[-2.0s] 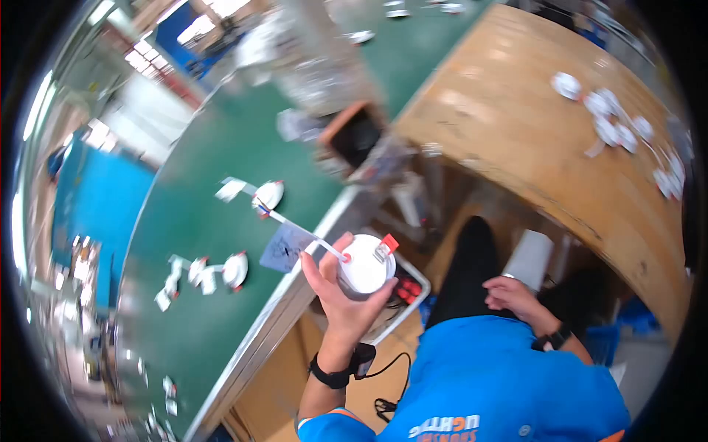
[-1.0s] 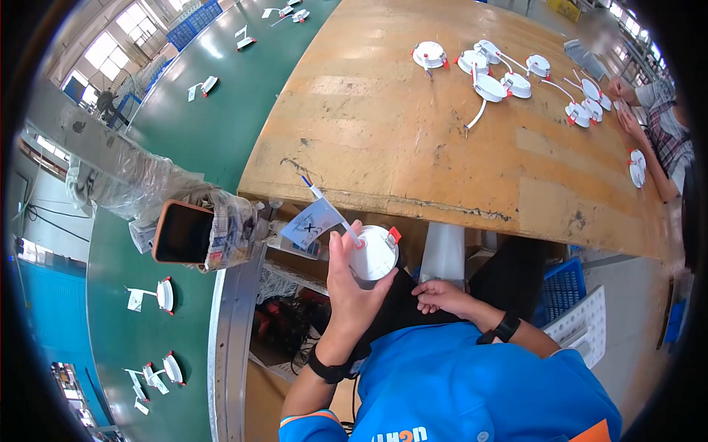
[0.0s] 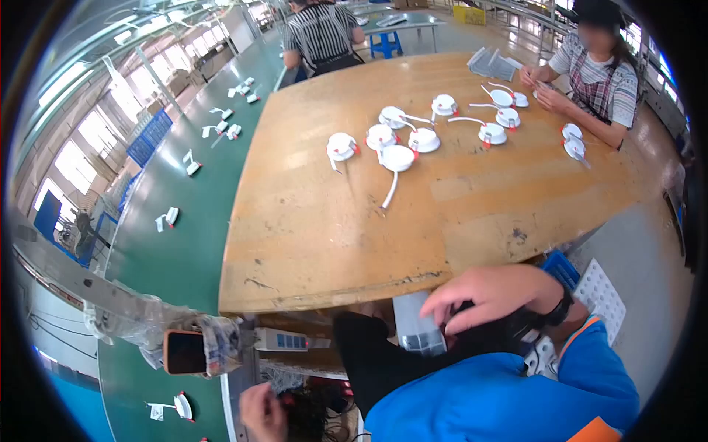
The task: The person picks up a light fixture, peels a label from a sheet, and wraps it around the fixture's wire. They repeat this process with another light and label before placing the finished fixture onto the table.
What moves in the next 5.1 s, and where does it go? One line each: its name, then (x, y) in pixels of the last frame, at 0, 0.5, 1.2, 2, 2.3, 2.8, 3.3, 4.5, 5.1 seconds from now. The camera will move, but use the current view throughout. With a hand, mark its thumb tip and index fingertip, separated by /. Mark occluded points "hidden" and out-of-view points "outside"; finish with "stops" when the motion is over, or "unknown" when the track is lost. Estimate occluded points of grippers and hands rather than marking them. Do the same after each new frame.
white round light fixture with red clips: (397, 158) (397, 158) (416, 189) (430, 367) (433, 368) (429, 357) (404, 332) (404, 318) (433, 342)
left hand: (272, 397)/(265, 384) (330, 328)/(330, 318) (365, 319)/(360, 303) (432, 338)/(434, 330) (432, 345)/(433, 337) (436, 363)/(429, 340) (397, 329)/(393, 315) (396, 316)/(388, 302) (432, 337)/(438, 326)
right hand: (452, 326)/(429, 315) (418, 211)/(406, 195) (396, 235)/(394, 227) (427, 299)/(416, 302) (428, 304)/(421, 306) (439, 277)/(435, 288) (425, 305)/(413, 299) (413, 334)/(407, 302) (442, 269)/(435, 278)

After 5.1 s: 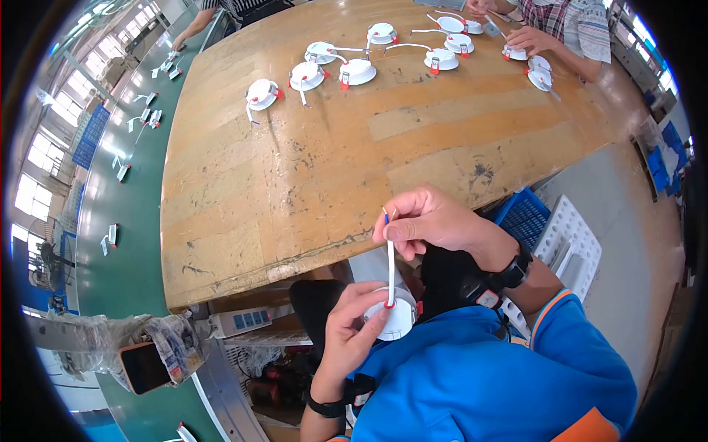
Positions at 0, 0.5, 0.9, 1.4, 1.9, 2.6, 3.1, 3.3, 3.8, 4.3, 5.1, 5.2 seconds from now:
white round light fixture with red clips: (391, 313) (390, 322) (308, 243) (289, 226) stops
glossy label sheet: (374, 265) (374, 265) (374, 265) (377, 280) (385, 276) (407, 271) (403, 278) (435, 254) (399, 261) (413, 262) (381, 282) (375, 280)
left hand: (385, 312)/(391, 297) (376, 278)/(394, 273) (269, 196)/(280, 190) (246, 216)/(236, 200) (378, 306)/(369, 288) (386, 290)/(385, 276) (365, 286)/(357, 259) (378, 293)/(376, 266) (372, 282)/(372, 276) (418, 306)/(419, 293) (377, 295)/(376, 292) (377, 298)/(377, 295)
right hand: (383, 229)/(377, 240) (386, 240)/(372, 250) (391, 270)/(385, 275) (396, 290)/(396, 279) (398, 285)/(394, 264) (423, 269)/(426, 250) (395, 264)/(389, 255) (390, 280)/(386, 277) (415, 272)/(427, 249) (429, 269)/(426, 262) (396, 273)/(389, 266) (381, 289)/(373, 282)

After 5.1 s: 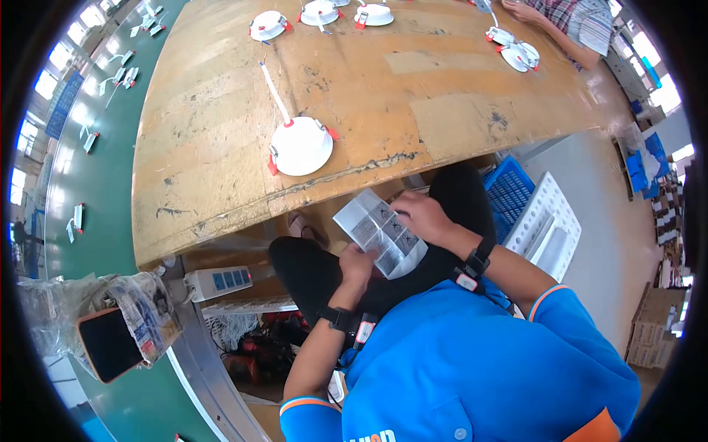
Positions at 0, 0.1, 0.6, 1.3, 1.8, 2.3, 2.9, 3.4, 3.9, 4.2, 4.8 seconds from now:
white round light fixture with red clips: (302, 146) (302, 146) (302, 146) (302, 146) (302, 146) (302, 146) (302, 146) (302, 146) (297, 154) (414, 322) (426, 328)
glossy label sheet: (381, 233) (374, 231) (365, 226) (371, 232) (385, 232) (386, 223) stops
printed silver label strip: hidden hidden hidden (374, 245) (490, 236) (430, 274) (415, 243) (412, 221) (479, 325) (494, 302) (446, 283)
left hand: (375, 249)/(374, 245) (376, 251)/(375, 248) (377, 250)/(378, 251) (376, 256)/(377, 253) (388, 270)/(381, 271) (413, 276)/(420, 277) (393, 245)/(399, 250) (391, 240)/(391, 231) (285, 99)/(271, 98) (421, 272)/(420, 250) (430, 298)/(419, 269)
right hand: (401, 221)/(394, 213) (386, 237)/(379, 229) (380, 242)/(379, 241) (373, 236)/(374, 236) (511, 239)/(513, 231) (482, 302)/(473, 290) (444, 237)/(438, 230) (447, 227)/(447, 219) (500, 289)/(497, 287) (500, 293)/(495, 287) (464, 271)/(460, 269)

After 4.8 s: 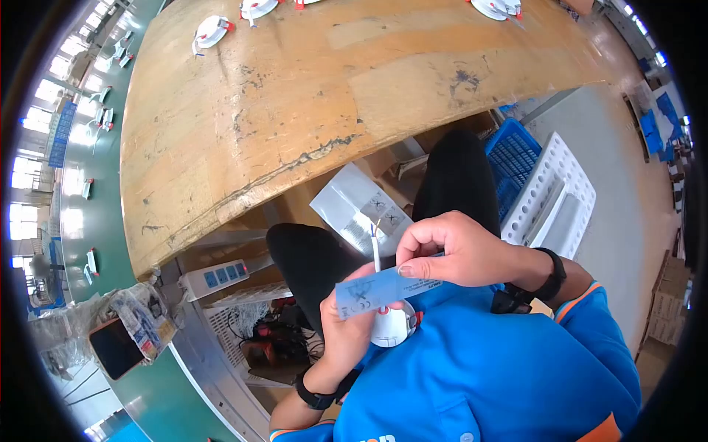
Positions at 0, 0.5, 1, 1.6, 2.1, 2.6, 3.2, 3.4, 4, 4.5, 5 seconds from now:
white round light fixture with red clips: (392, 324) (391, 320) (391, 317) (392, 318) (392, 319) (397, 317) (396, 310) (394, 299) (388, 293) stops
printed silver label strip: (386, 288) (379, 271) (382, 265) (382, 262) (379, 266) (390, 265) (416, 261) (390, 238) (365, 248) (374, 239) (372, 240)
left hand: (382, 298)/(372, 265) (386, 288)/(382, 269) (379, 275)/(384, 266) (377, 272)/(386, 264) (378, 274)/(387, 269) (384, 273)/(397, 269) (394, 277)/(407, 277) (391, 263)/(397, 262) (375, 252)/(379, 257) stops
right hand: (406, 274)/(407, 270) (395, 255)/(396, 252) (394, 253)/(396, 250) (396, 252)/(396, 249) (397, 261)/(397, 254) (414, 243)/(392, 234) (415, 230)/(405, 227) (419, 201)/(402, 188) (396, 254)/(400, 250) (392, 233)/(396, 226) (388, 234)/(394, 225)

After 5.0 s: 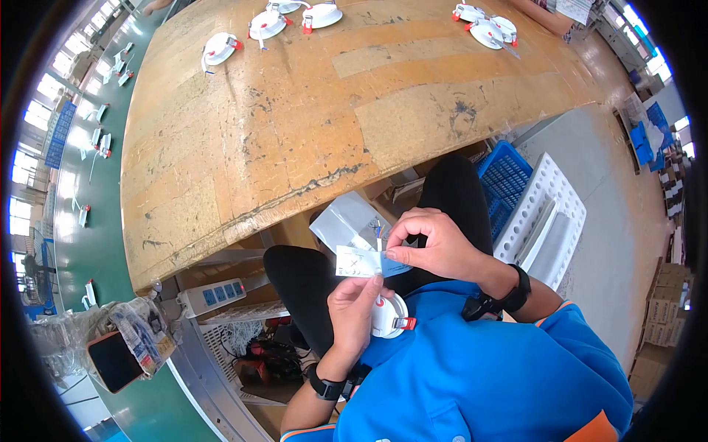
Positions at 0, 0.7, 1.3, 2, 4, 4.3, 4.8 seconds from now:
white round light fixture with red clips: (387, 314) (394, 319) (403, 304) (394, 297) hidden (419, 289) (427, 316)
printed silver label strip: (375, 263) (399, 273) (408, 287) (385, 253) hidden (413, 253) (414, 294)
left hand: (376, 279)/(382, 278) (379, 291)/(392, 288) (385, 280)/(387, 267) (366, 272)/(370, 261) (420, 270)/(424, 279) (412, 272)/(410, 265) (414, 300)/(415, 279)
right hand: (391, 257)/(396, 249) (415, 249)/(393, 229) (392, 248)/(391, 243) (414, 252)/(410, 241) (483, 219)/(478, 215) (452, 242)/(443, 217) (452, 285)/(441, 272)

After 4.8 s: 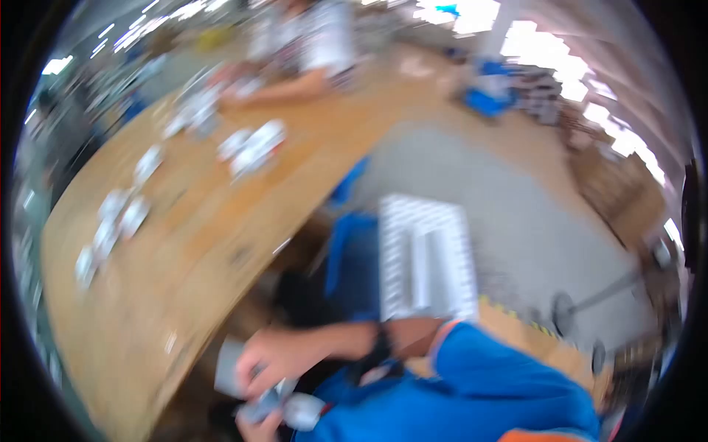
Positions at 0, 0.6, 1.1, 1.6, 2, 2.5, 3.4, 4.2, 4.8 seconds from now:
white round light fixture with red clips: (303, 412) (304, 405) (290, 405) (296, 414) (292, 411) (292, 410) (293, 409) (290, 413) (277, 403)
printed silver label strip: (263, 407) (254, 390) (248, 379) (242, 407) (248, 383) (259, 380) (262, 379) (254, 383) (284, 378)
left hand: (281, 407)/(278, 392) (277, 391)/(283, 384) (266, 386)/(269, 383) (266, 386)/(268, 382) (271, 388)/(270, 381) (274, 389)/(269, 380) (265, 385)/(269, 379) (263, 391)/(271, 389) (265, 389)/(267, 378)
right hand: (258, 397)/(254, 390) (243, 363)/(227, 349) (258, 370)/(256, 365) (266, 402)/(264, 399) (255, 374)/(258, 374) (261, 367)/(263, 369) unknown

